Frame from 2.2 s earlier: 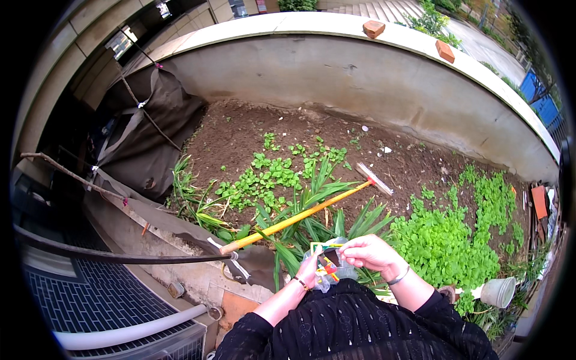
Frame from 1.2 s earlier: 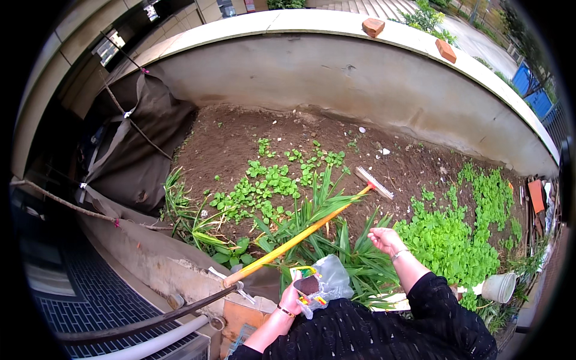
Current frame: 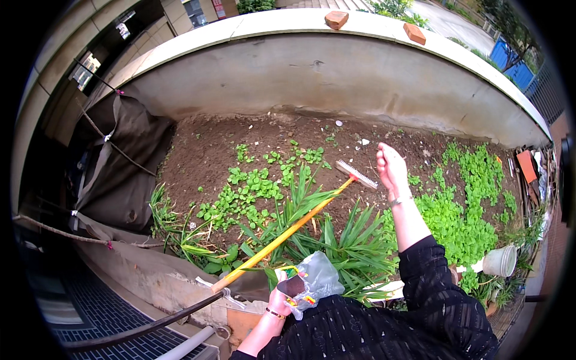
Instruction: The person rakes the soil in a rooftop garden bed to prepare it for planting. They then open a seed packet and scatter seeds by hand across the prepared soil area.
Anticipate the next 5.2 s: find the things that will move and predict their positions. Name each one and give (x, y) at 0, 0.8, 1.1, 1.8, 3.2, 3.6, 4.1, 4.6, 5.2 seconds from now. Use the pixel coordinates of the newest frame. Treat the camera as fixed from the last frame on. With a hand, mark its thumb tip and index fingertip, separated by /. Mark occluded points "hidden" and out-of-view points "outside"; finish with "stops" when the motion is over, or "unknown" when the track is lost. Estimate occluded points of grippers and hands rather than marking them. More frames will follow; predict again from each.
seed packet with clear plastic bag: (301, 285) (301, 289) (300, 289) (298, 287) (305, 284) (314, 281) (318, 277) stops
left hand: (281, 272)/(303, 275) (278, 276)/(301, 278) (279, 280)/(300, 282) (277, 277)/(300, 280) (290, 271)/(307, 271) (288, 265)/(310, 266) (296, 262)/(313, 261) (311, 266)/(324, 266) (308, 269)/(322, 268)
right hand: (385, 151)/(380, 149) (312, 186)/(307, 185) (340, 217)/(338, 220) (351, 197)/(349, 200) (394, 174)/(393, 177) (377, 166)/(375, 162) (340, 283)/(339, 280) (337, 286)/(337, 284) (332, 289)/(332, 288)

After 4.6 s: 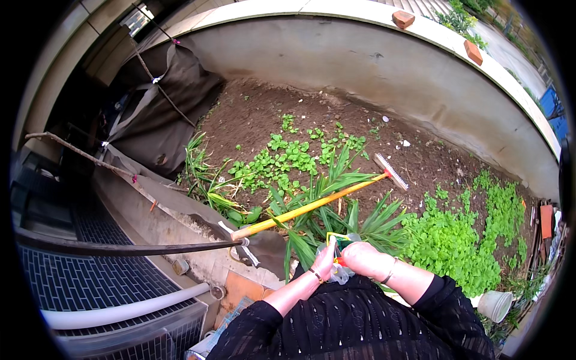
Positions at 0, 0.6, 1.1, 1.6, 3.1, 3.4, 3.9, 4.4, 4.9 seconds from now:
seed packet with clear plastic bag: (338, 255) (338, 250) (338, 252) (331, 255) (333, 259) (332, 257) (320, 258) (324, 257) (325, 257)
left hand: (332, 237)/(344, 242) (329, 239)/(342, 243) (330, 237)/(342, 241) (316, 243)/(329, 246) (318, 249)/(328, 251) (317, 246)/(329, 250) (304, 247)/(318, 251) stops
right hand: (353, 261)/(354, 260) (347, 264)/(347, 263) (356, 252)/(352, 250) (423, 179)/(418, 179) (500, 166)/(497, 162) (447, 203)/(440, 207) (458, 122)/(457, 117) (414, 216)/(412, 215) (477, 161)/(475, 158)

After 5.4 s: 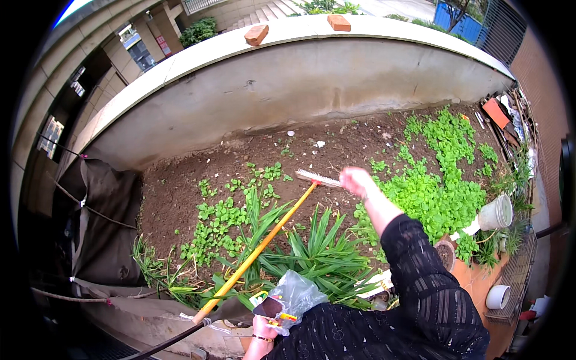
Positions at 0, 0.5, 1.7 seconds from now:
seed packet with clear plastic bag: (281, 302) (283, 296) (307, 290)
left hand: (263, 301)/(278, 298) (259, 291)/(271, 288) (281, 288)/(302, 287)
right hand: (352, 171)/(351, 168) (312, 239)/(305, 239) (297, 305)/(294, 297)

